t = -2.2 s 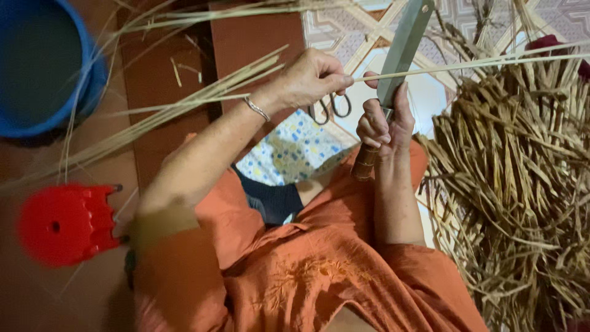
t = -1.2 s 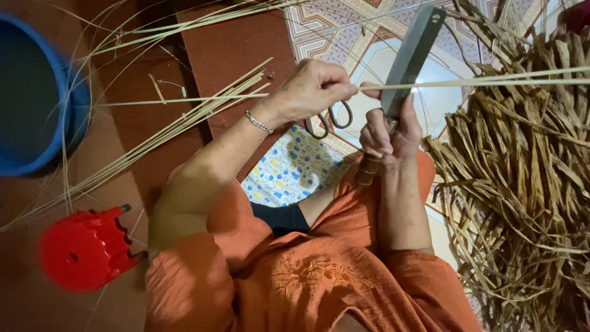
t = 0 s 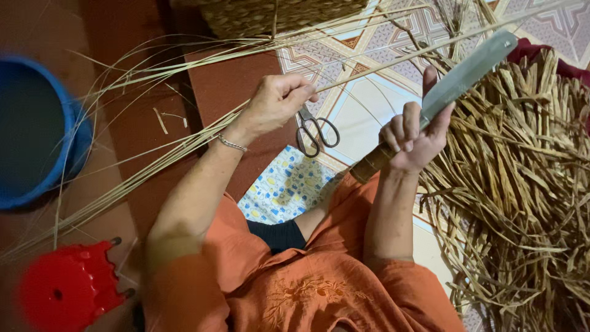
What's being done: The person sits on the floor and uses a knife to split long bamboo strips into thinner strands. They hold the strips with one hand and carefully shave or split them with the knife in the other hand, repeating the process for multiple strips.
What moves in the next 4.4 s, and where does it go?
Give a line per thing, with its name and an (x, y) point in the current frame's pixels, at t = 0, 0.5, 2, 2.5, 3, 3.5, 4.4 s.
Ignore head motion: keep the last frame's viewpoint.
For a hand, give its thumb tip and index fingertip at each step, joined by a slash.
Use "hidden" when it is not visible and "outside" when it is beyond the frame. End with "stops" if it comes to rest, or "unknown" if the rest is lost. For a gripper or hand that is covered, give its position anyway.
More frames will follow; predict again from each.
knife with wooden handle: (435, 104) (370, 101) (349, 104) (394, 82) (347, 100) (347, 110) (336, 108)
long thin bamboo strip: (318, 90) (329, 98) (330, 102) (300, 86) (320, 91) (328, 99) (320, 98)
left hand: (311, 89)/(313, 99) (320, 98)/(318, 103) (321, 101)/(306, 108) (297, 85)/(286, 94) (313, 93)/(298, 103) (326, 101)/(312, 73) (314, 100)/(303, 78)
right hand: (454, 104)/(429, 70) (389, 98)/(352, 83) (368, 102)/(326, 98) (416, 76)/(371, 71) (364, 90)/(322, 91) (363, 100)/(329, 100) (353, 102)/(319, 105)

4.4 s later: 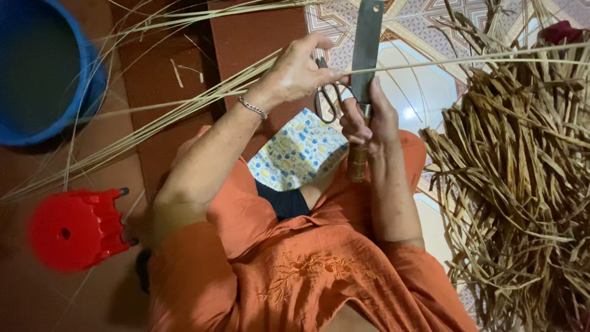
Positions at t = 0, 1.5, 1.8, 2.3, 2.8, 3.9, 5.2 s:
knife with wooden handle: (361, 85) (375, 84) (337, 90) (382, 80) (358, 82) (351, 93) (348, 88)
long thin bamboo strip: (345, 73) (316, 70) (334, 73) (317, 66) (321, 65) (360, 76) (338, 81)
left hand: (337, 74)/(329, 49) (315, 71)/(303, 80) (329, 76)/(313, 86) (310, 65)/(303, 70) (319, 63)/(311, 52) (329, 30)/(330, 34) (307, 68)/(306, 68)
right hand: (380, 80)/(344, 80) (385, 76)/(347, 69) (356, 83)/(327, 83) (396, 74)/(356, 62) (376, 72)/(338, 66) (363, 79)/(340, 79) (363, 81)/(333, 71)

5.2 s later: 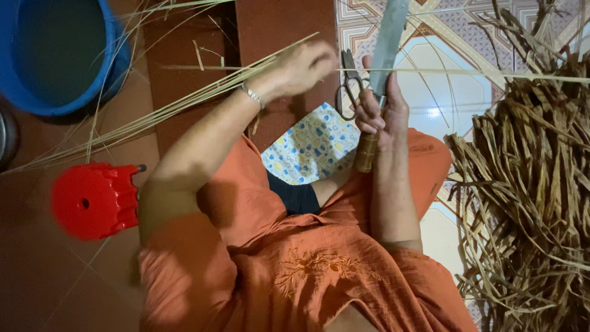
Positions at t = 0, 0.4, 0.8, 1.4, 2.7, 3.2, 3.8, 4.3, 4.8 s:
knife with wooden handle: (380, 78) (370, 84) (369, 80) (375, 81) (306, 114) (403, 96) (422, 91) (492, 97) (475, 87)
long thin bamboo strip: (369, 70) (358, 77) (360, 75) (355, 74) hidden hidden (296, 89) stops
long thin bamboo strip: hidden hidden hidden hidden hidden hidden (410, 58) (410, 58) (446, 45)
left hand: (338, 54)/(336, 53) (348, 75)/(342, 82) (349, 73)/(344, 79) (345, 75)/(336, 81) unknown
right hand: (396, 72)/(365, 59) (389, 81)/(353, 75) (391, 79)/(356, 69) (393, 80)/(360, 77) (307, 103)/(296, 100) (417, 94)/(385, 80) (446, 92)/(407, 73) (522, 102)/(505, 65) (498, 90)/(479, 61)

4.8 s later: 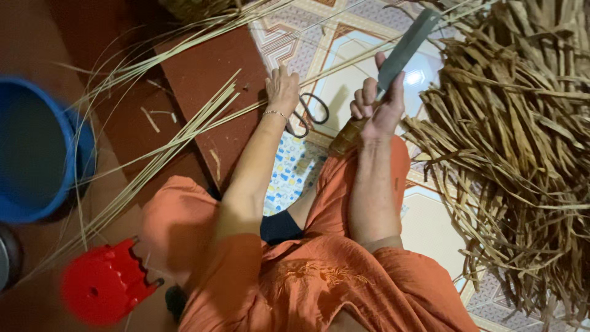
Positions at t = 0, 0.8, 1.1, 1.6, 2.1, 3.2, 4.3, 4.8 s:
knife with wooden handle: (385, 79) (375, 70) (392, 83) (285, 119) (310, 105) (299, 125) (313, 137) (312, 137)
long thin bamboo strip: (286, 89) outside outside (23, 270) (99, 229) (94, 180) (105, 165) (104, 166)
left hand: (295, 85)/(294, 81) (268, 71)/(256, 70) (174, 95)/(166, 99) (229, 101)/(227, 98) (258, 96)/(257, 100) (284, 120)/(282, 118) (283, 135)/(281, 133) (285, 135)/(283, 134)
right hand: (406, 76)/(379, 56) (396, 68)/(364, 49) (415, 73)/(386, 49) (293, 106)/(273, 113) (323, 98)/(305, 104) (315, 125)/(288, 113) (332, 144)/(294, 128) (331, 144)/(290, 130)

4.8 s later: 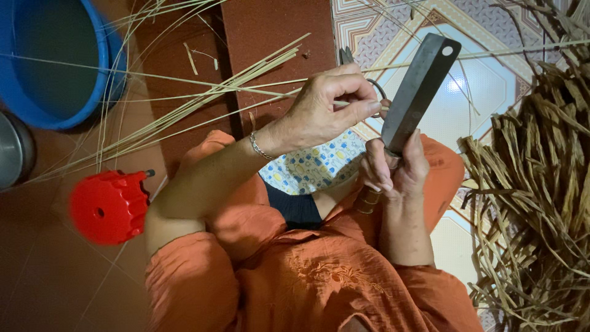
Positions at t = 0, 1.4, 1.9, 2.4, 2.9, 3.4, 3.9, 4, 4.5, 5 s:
knife with wooden handle: (405, 118) (391, 116) (393, 111) (391, 109) (387, 110) (393, 106) (382, 104) (382, 103) (400, 102) (386, 106)
long thin bamboo strip: (221, 86) (217, 95) (221, 76) (220, 80) (222, 88) (227, 97) (226, 105) (226, 106) (242, 98) (254, 95)
left hand: (375, 107)/(372, 106) (371, 112)/(363, 110) (360, 101)/(356, 102) (362, 99)/(358, 102) (366, 103)/(361, 104) (361, 100)/(354, 105) (362, 101)/(356, 104) (362, 101)/(358, 103) (353, 101)/(350, 102) (362, 106)/(359, 107)
right hand: (425, 132)/(380, 104) (410, 124)/(372, 111) (413, 115)/(372, 101) (410, 113)/(369, 103) (407, 113)/(364, 106) (413, 110)/(366, 101) (404, 109)/(363, 104) (404, 108)/(365, 104) (418, 108)/(366, 100) (405, 109)/(362, 101)

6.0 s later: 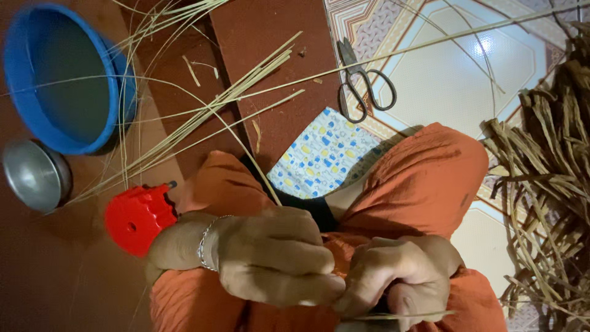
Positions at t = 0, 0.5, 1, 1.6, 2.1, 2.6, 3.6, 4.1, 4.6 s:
knife with wooden handle: (369, 325) (493, 144) (486, 56) (533, 5) outside (424, 34) (355, 46) (385, 13) (399, 12)
long thin bamboo strip: (263, 175) (262, 179) (252, 128) (293, 85) (305, 57) (314, 39) (312, 46) (316, 28) (325, 17)
left hand: (323, 294)/(335, 283) (332, 224)/(310, 201) (326, 150)/(303, 143) (309, 89)/(278, 89) (305, 64)/(272, 65) (315, 39)/(287, 47) (312, 49)/(297, 53) (310, 29)/(295, 34) (318, 22)/(302, 24)
right hand: (414, 303)/(372, 304) (481, 174)/(412, 189) (507, 76)/(454, 57) (570, 11)/(513, 31) outside/(529, 2) (444, 54)/(400, 17) (372, 35)/(338, 38) outside/(371, 1) outside/(394, 14)

